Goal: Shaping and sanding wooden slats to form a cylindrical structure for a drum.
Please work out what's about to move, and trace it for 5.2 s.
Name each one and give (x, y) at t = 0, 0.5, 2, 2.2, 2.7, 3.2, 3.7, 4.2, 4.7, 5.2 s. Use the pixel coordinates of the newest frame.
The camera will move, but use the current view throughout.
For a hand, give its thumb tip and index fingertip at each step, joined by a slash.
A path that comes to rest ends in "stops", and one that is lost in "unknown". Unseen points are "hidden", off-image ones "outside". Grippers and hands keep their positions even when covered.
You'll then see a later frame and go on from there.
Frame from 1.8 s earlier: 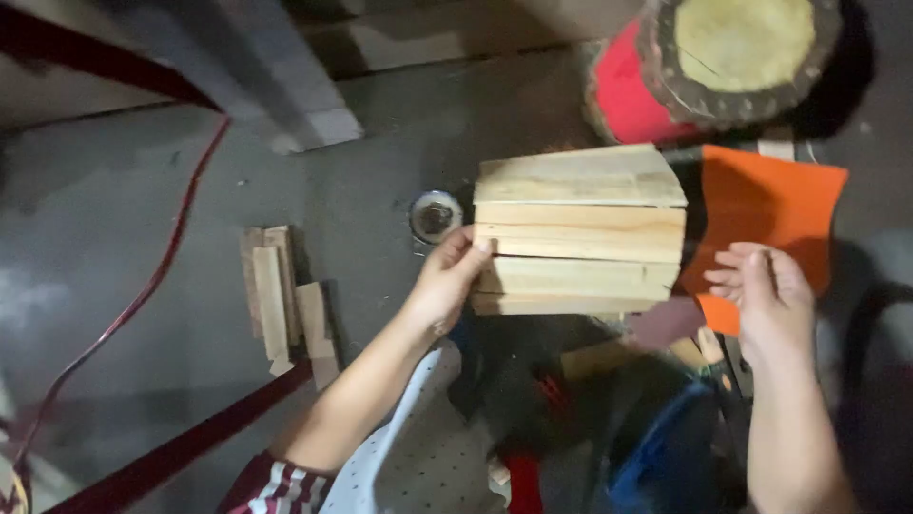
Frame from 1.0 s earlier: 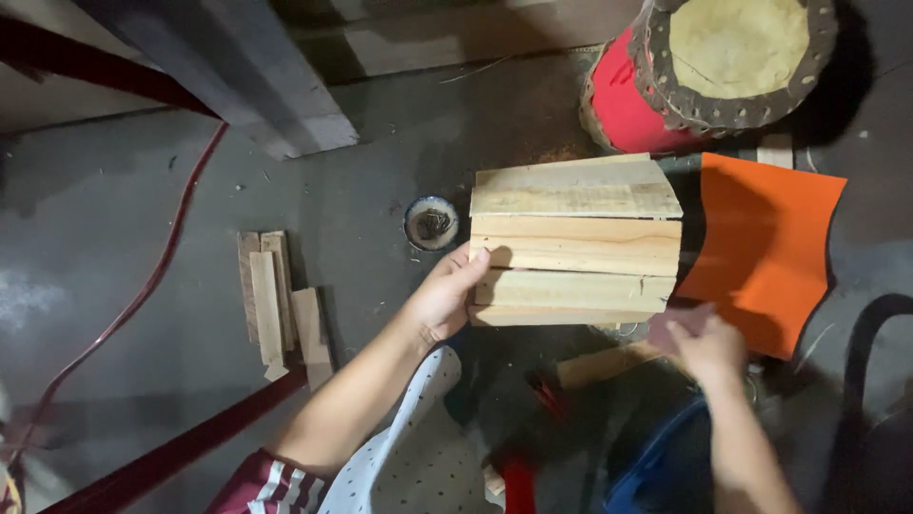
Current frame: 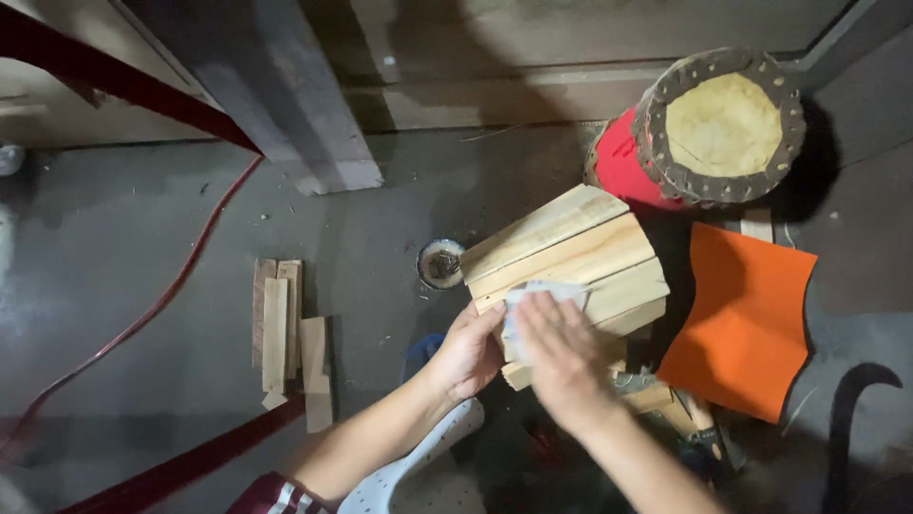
maroon sandpaper with white back: (542, 306) (706, 227) (574, 358) stops
left hand: (505, 305)/(521, 280) (494, 303)/(510, 276) (494, 288)/(502, 281) (495, 286)/(504, 280) (488, 294)/(509, 280) (487, 290)/(511, 275) (490, 294)/(512, 275) (495, 299)/(516, 299) (473, 271)/(501, 268) (478, 290)/(491, 260)
right hand: (542, 336)/(512, 308) (711, 283)/(703, 235) (610, 292)/(604, 284) (616, 292)/(608, 291) (574, 414)/(565, 402) (482, 383)/(519, 320) (488, 364)/(570, 300) (654, 295)/(710, 262) (657, 253)/(661, 247) (653, 305)/(648, 296)

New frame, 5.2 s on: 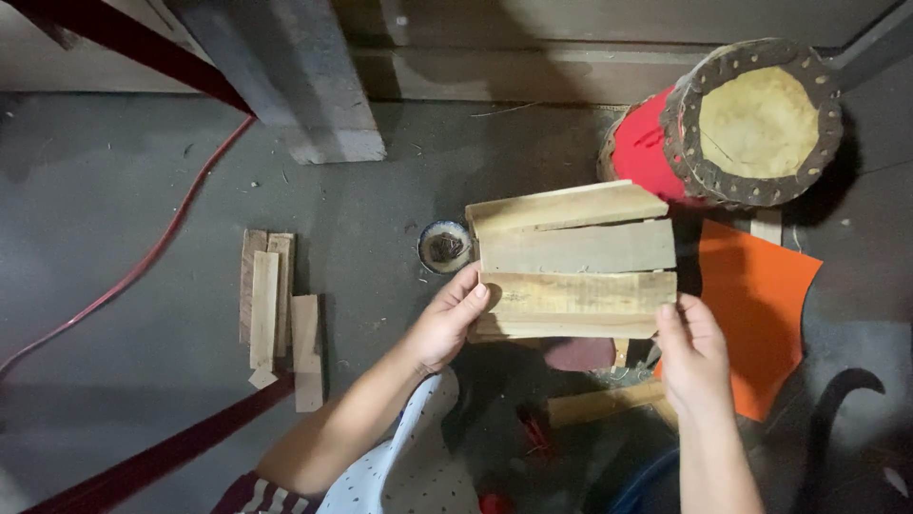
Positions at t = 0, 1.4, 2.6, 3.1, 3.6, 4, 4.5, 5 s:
left hand: (488, 283)/(501, 252) (465, 327)/(495, 281) (452, 305)/(475, 291) (489, 332)/(509, 313) (496, 317)/(523, 295) (495, 282)/(514, 285) (466, 268)/(510, 268) (470, 263)/(506, 271)
right hand: (666, 308)/(660, 298) (656, 360)/(649, 331) (662, 372)/(657, 335) (692, 321)/(674, 319) (686, 272)/(672, 283) (652, 253)/(650, 245) (611, 356)/(623, 346) (581, 346)/(612, 333)

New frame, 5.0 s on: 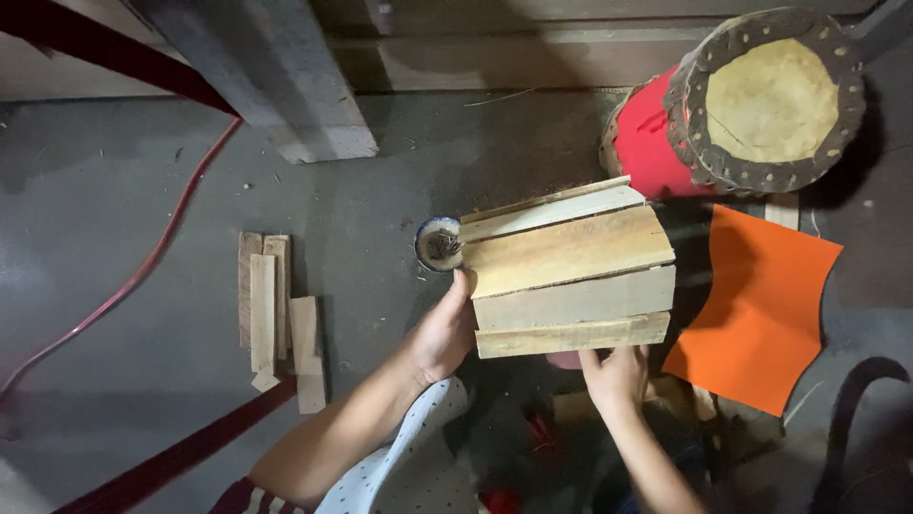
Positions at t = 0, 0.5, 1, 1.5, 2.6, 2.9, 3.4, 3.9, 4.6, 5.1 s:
wooden slat drum shell: (569, 271) (566, 271) (565, 274) (593, 298) (563, 277) (565, 280) (566, 280) (565, 283) (571, 295) (570, 298)
maroon sandpaper with white back: (569, 360) (571, 361) (703, 368) (735, 358) (639, 317) (635, 322) (662, 326) (800, 359) (702, 436) (659, 408)
left hand: (461, 265)/(502, 270) (456, 256)/(501, 263) (483, 280)/(495, 249) (500, 331)/(524, 298) (485, 344)/(493, 295) (445, 279)/(500, 263) (493, 291)/(509, 276) (493, 299)/(493, 259) (502, 337)/(505, 287) (503, 336)/(511, 287)
right hand: (584, 345)/(616, 330) (584, 347)/(606, 354) (718, 358)/(735, 336) (783, 350)/(740, 305) (669, 311)/(676, 292) (669, 315)/(678, 295) (706, 315)/(709, 301) (829, 348)/(840, 291) (694, 335)/(682, 320) (673, 347)/(659, 327)

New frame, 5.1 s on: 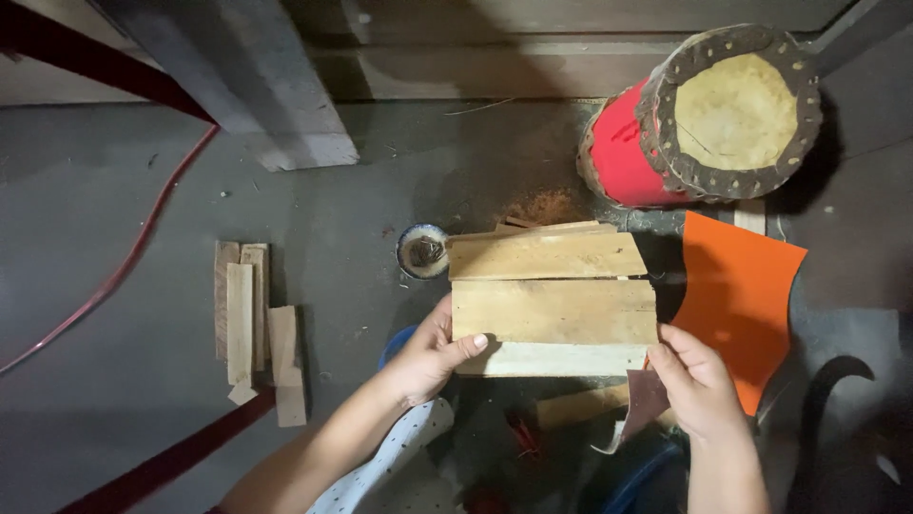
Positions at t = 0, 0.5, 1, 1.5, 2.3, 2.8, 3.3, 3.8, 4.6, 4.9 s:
wooden slat drum shell: (552, 301) (549, 295) (545, 290) (544, 288) (543, 289) (550, 301) (561, 280) (571, 274) stops
maroon sandpaper with white back: (638, 405) (624, 380) (623, 356) (618, 352) (614, 346) (634, 393) (650, 424) stops
left hand: (486, 340)/(494, 292) (481, 330)/(485, 285) (477, 317)/(485, 276) (480, 309)/(480, 273) (486, 292)/(476, 276) (484, 342)/(486, 295) (492, 376)/(498, 316) (494, 386)/(501, 333) (493, 385)/(504, 341) (492, 382)/(503, 342)
right hand: (652, 347)/(638, 328) (651, 329)/(637, 316) (649, 304)/(638, 294) (646, 296)/(632, 295) (646, 289)/(638, 286) (649, 336)/(639, 311) (671, 357)/(660, 365) (679, 363)/(670, 370) stops

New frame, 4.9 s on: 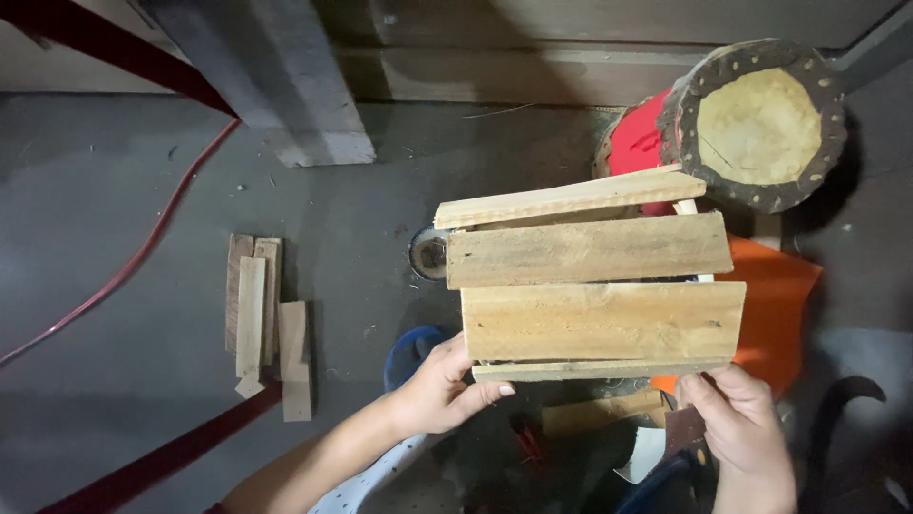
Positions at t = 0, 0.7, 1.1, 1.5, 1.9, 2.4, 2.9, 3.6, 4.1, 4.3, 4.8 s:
wooden slat drum shell: (591, 278) (590, 279) (592, 281) (586, 317) (569, 323) (571, 319) (576, 317) (578, 318) (579, 319) (581, 317) (573, 317)
maroon sandpaper with white back: (662, 444) (667, 454) (664, 448) (669, 455) (679, 376) (613, 300) (675, 245) (681, 256) (587, 293) (602, 285) (659, 261)
left hand: (506, 388)/(519, 348) (504, 386)/(514, 344) (504, 387)/(515, 335) (498, 372)/(508, 310) (501, 340)/(518, 297) (499, 317)/(517, 285) (517, 289)/(519, 278) (503, 282)/(513, 280) (505, 291)/(524, 277) (504, 289)/(508, 297) (494, 295)/(494, 302)
right hand: (689, 379)/(680, 389) (698, 391)/(695, 408) (697, 386)/(689, 396) (698, 378)/(681, 363) (705, 315)/(691, 296) (558, 360)/(602, 291) (660, 282)/(648, 252) (652, 284)/(646, 262) (567, 335)/(545, 299) (577, 327)/(562, 293) (636, 300)/(630, 266)

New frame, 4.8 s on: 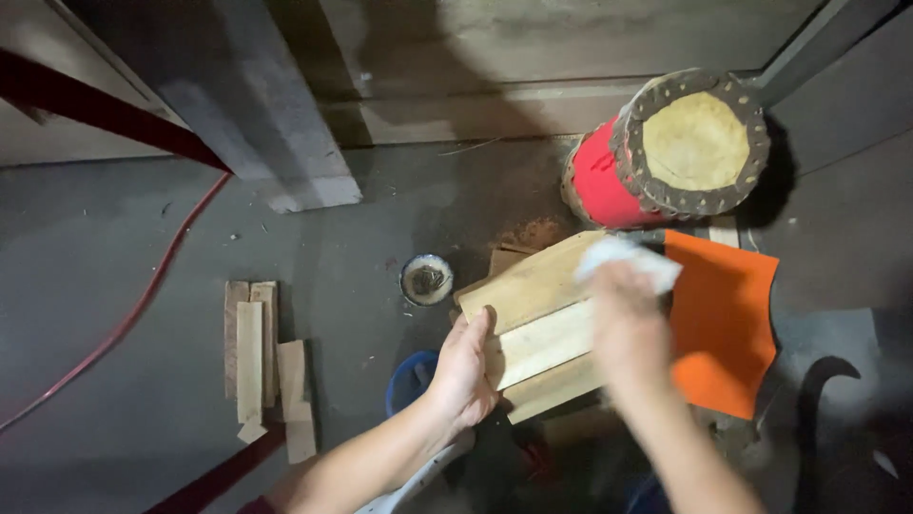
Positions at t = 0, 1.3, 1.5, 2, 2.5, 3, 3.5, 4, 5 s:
wooden slat drum shell: (559, 323) (559, 325) (564, 324) (557, 322) (560, 325) (538, 262) (559, 302) (547, 307) (572, 313)
maroon sandpaper with white back: (628, 266) (579, 290) (563, 304) (603, 276) (544, 319) (807, 342) (643, 280) (623, 280) (575, 313)
left hand: (485, 310)/(486, 317) (487, 308)/(503, 293) (497, 304)/(512, 289) (491, 308)/(505, 294) (498, 305)/(514, 294) (482, 342)/(489, 293) (527, 343)/(528, 304) (467, 289)/(507, 306) (509, 303)/(538, 313)
right hand: (612, 302)/(604, 272) (580, 338)/(547, 305) (553, 346)/(529, 313) (597, 299)/(594, 279) (536, 357)/(508, 330) (845, 346)/(848, 325) (606, 315)/(605, 290) (599, 318)/(595, 292) (561, 345)/(547, 331)

